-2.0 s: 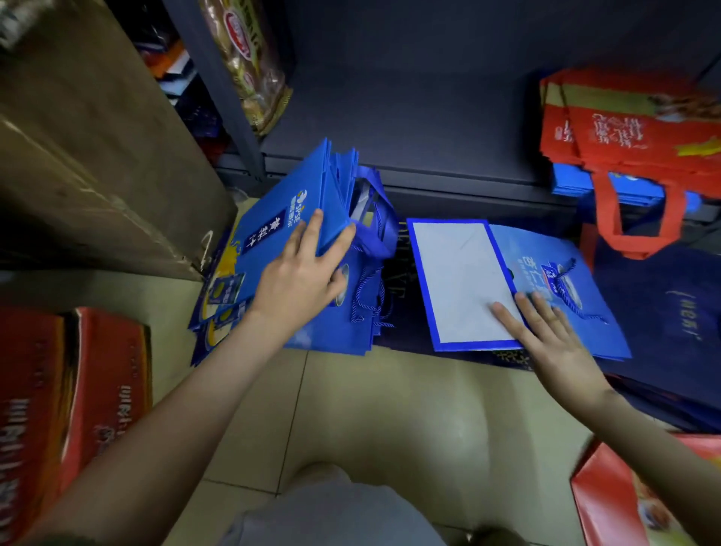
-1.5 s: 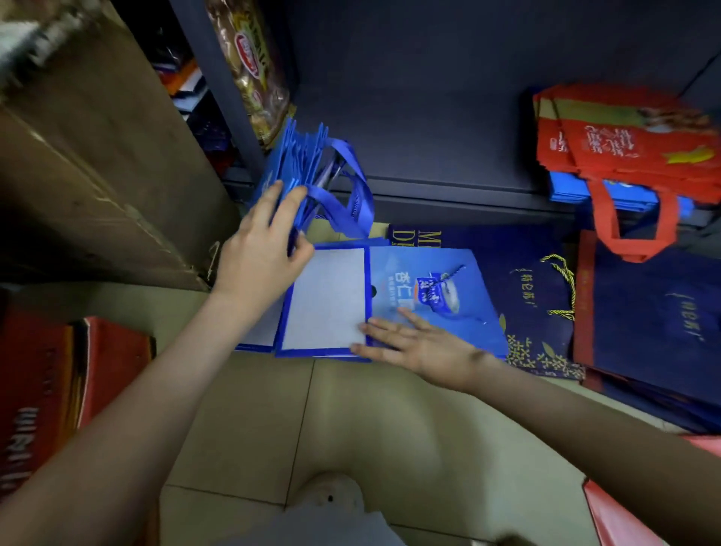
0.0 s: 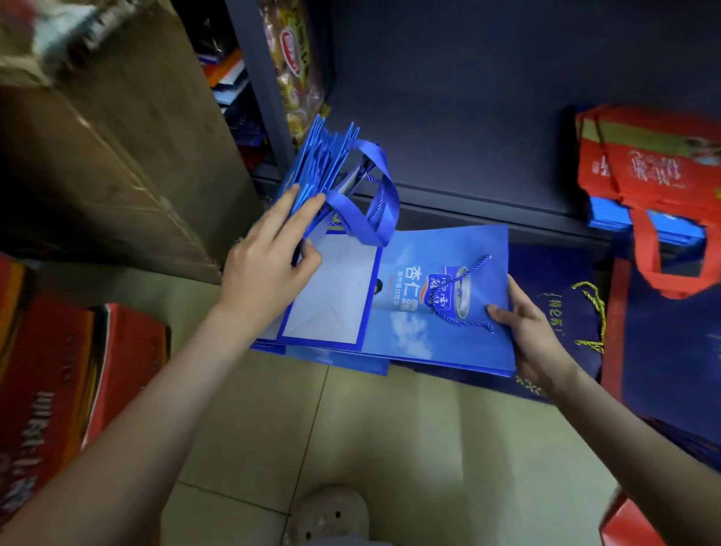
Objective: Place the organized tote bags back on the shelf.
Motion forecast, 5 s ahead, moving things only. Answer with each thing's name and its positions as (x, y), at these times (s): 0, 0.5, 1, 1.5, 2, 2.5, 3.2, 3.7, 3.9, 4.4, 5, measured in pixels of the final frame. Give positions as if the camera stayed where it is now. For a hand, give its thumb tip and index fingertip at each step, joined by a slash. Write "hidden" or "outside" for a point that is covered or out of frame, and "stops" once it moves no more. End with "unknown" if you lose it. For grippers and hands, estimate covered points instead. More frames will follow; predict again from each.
light blue paper gift bag with white base: (400, 297) (386, 328) hidden hidden hidden hidden hidden hidden hidden hidden hidden
large stack of blue juice tote bags: (315, 180) (315, 247) (314, 281) stops
red congee tote bag: (659, 160) (659, 160) (659, 160) (659, 160) (673, 155) (506, 164) (476, 183) (553, 174) (555, 177) (563, 191) hidden
red congee tote bag: hidden hidden hidden hidden hidden (685, 152) (671, 149) (465, 188) (466, 187) (472, 194) hidden
red congee tote bag: hidden hidden hidden hidden hidden hidden hidden (675, 153) (675, 153) (665, 160) (482, 201)
left hand: (299, 242)/(316, 198) (365, 299)/(387, 268) (485, 288)/(491, 254) (519, 252)/(532, 213) (512, 268)/(536, 219) (476, 208)/(490, 195) (438, 239)/(486, 203) (439, 258)/(474, 227) (438, 255)/(473, 228) (473, 253)/(467, 241) (453, 250)/(468, 243)
right hand: (483, 308)/(482, 269) (405, 300)/(433, 271) (565, 296)/(591, 242) (592, 197)/(641, 170) (625, 218)/(623, 209) (562, 232)/(580, 189) (617, 189)/(611, 159) (562, 244)/(530, 214) (589, 221)/(599, 180) (599, 198)/(606, 190) (511, 302)/(503, 258)

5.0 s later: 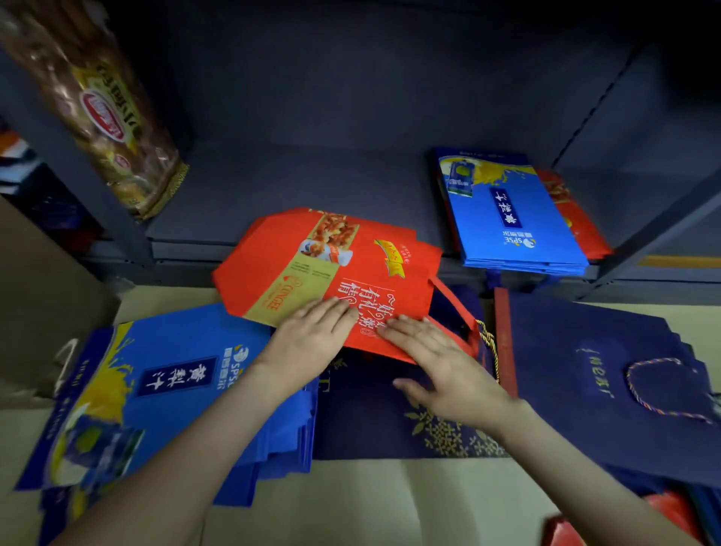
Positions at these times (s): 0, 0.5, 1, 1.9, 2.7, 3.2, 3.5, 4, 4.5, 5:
red congee tote bag: (336, 279) (329, 330) (356, 356) (482, 363) (587, 447) (591, 501) outside outside outside outside
left hand: (326, 327)/(345, 311) (315, 372)/(339, 346) (372, 395)/(379, 380) (439, 402)/(455, 372) (497, 451)/(514, 428) outside/(512, 531) outside outside (452, 381)/(465, 331) (384, 315)/(389, 271)
right hand: (395, 376)/(380, 327) (432, 385)/(407, 348) (451, 452)/(446, 405) (570, 454)/(552, 400) outside/(641, 492) outside/(614, 542) outside outside (510, 383)/(527, 327) (463, 288)/(487, 244)

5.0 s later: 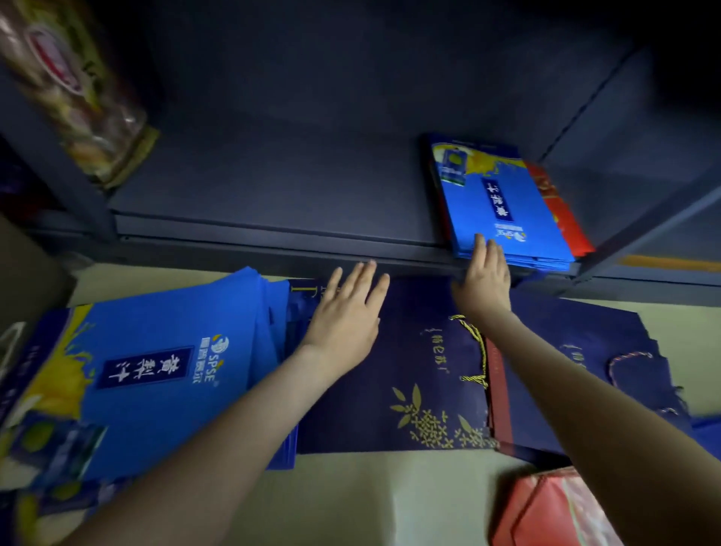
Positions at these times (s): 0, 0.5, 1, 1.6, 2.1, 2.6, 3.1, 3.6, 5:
small bunch of blue juice tote bags: (498, 203) (505, 198) (413, 252) (373, 324) (325, 320) (185, 333) (134, 345) (157, 302) (151, 370)
blue juice tote bag: hidden hidden hidden hidden (404, 456) (417, 394) (386, 353) (420, 257) (48, 344)
left hand: (377, 306)/(385, 259) (366, 309)/(376, 257) (385, 285)/(405, 246) (396, 379)/(398, 354) (362, 370)/(378, 354) (157, 395)/(193, 357) (179, 404)/(159, 347) (211, 369)/(197, 326) (192, 460)/(187, 371)
right hand: (454, 280)/(481, 237) (498, 249)/(496, 224) (511, 347)/(496, 314) (475, 411)/(444, 348) (429, 402)/(394, 345) (309, 412)/(304, 331) (398, 396)/(360, 344) (462, 357)/(448, 285) (299, 378)/(315, 315)

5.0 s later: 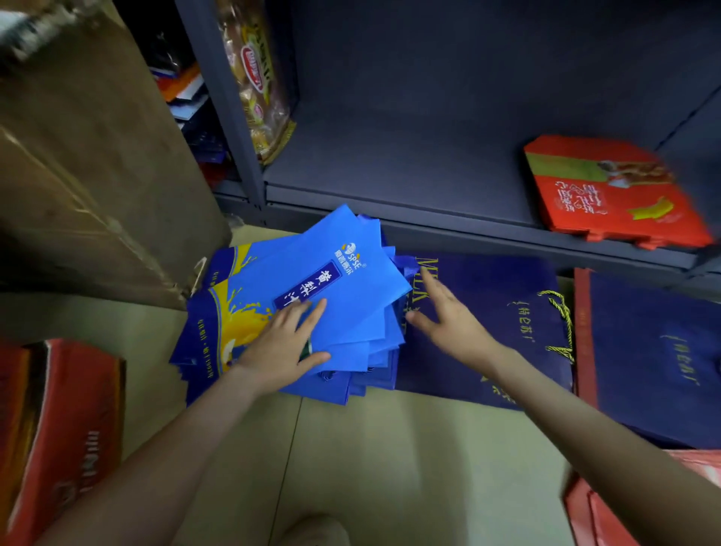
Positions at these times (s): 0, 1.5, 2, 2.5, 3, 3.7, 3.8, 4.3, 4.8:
small bunch of blue juice tote bags: (299, 293) (306, 274) stops
stack of red congee tote bags: (614, 191) (614, 191) (614, 191) (621, 186) (603, 232) (641, 304) (671, 324) (643, 387) (669, 380)
left hand: (331, 353)/(322, 298) (433, 272)/(428, 245) (451, 272)/(457, 250) (448, 276)/(454, 251) (527, 281)/(561, 216) (614, 323)/(640, 315) (600, 321)/(639, 309) (610, 419)/(599, 406) (578, 378)/(578, 362)
right hand: (408, 311)/(422, 265) (495, 294)/(515, 252) (563, 242)/(574, 202) (592, 232)/(592, 216) (587, 278)/(593, 261) (682, 370)/(688, 324) (701, 392)/(706, 347) outside outside/(703, 442)

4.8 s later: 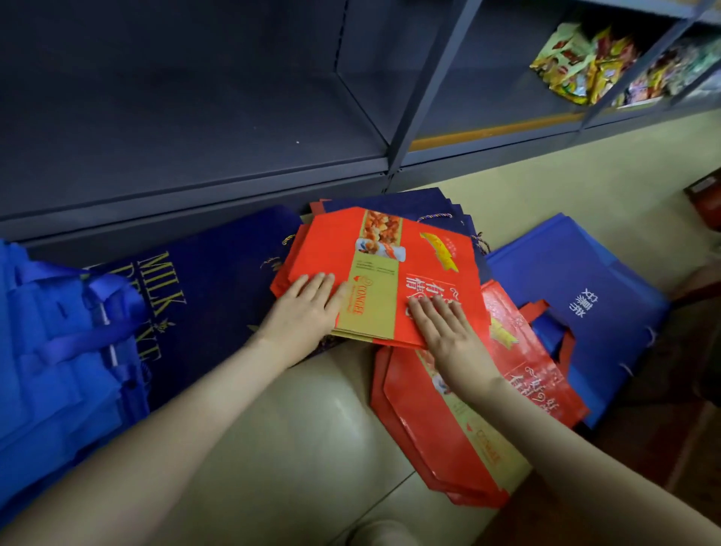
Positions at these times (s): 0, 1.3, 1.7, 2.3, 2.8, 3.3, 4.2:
stack of red congee tote bags: (381, 276) (463, 332) (492, 379) (494, 386) (465, 377) (409, 346) (391, 338)
left hand: (320, 313)/(325, 294) (361, 389)/(367, 333) (388, 397)/(381, 347) (400, 396)/(382, 348) (412, 347)/(393, 330) (354, 326)/(349, 292) (342, 342)/(313, 311)
right hand: (441, 341)/(419, 308) (399, 335)/(377, 268) (447, 394)/(433, 338) (441, 382)/(420, 332) (425, 375)/(422, 319) (385, 351)/(384, 302) (358, 349)/(361, 290)

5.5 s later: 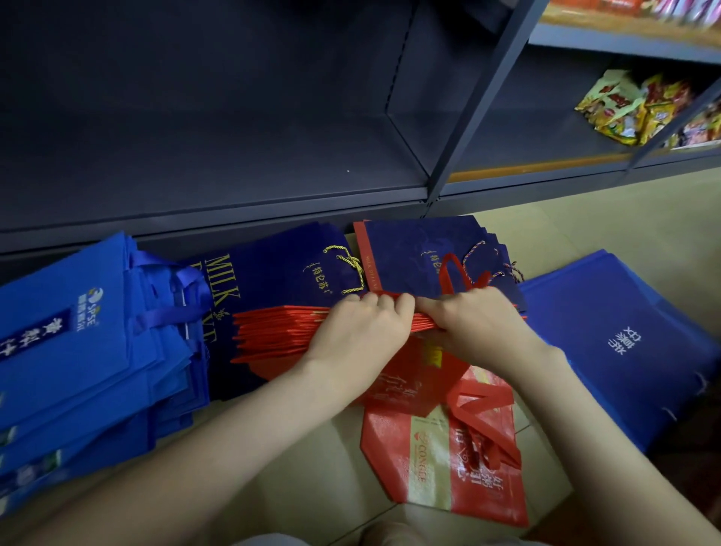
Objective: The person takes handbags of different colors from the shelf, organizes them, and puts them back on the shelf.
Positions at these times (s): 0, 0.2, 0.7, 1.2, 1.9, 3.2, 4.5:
stack of red congee tote bags: (360, 343) (357, 292) (316, 199) (347, 237) (318, 239) (337, 138) (72, 150)
left hand: (377, 319)/(389, 319) (394, 261)/(402, 269) (375, 267)/(366, 181) (324, 297)/(334, 274) (330, 264)/(330, 271) (322, 154)/(322, 159) (106, 226)/(79, 175)
right hand: (420, 345)/(414, 313) (449, 292)/(439, 265) (387, 223)/(395, 216) (404, 267)/(405, 271) (382, 299)/(370, 246) (385, 190)/(377, 150) (159, 225)/(125, 173)

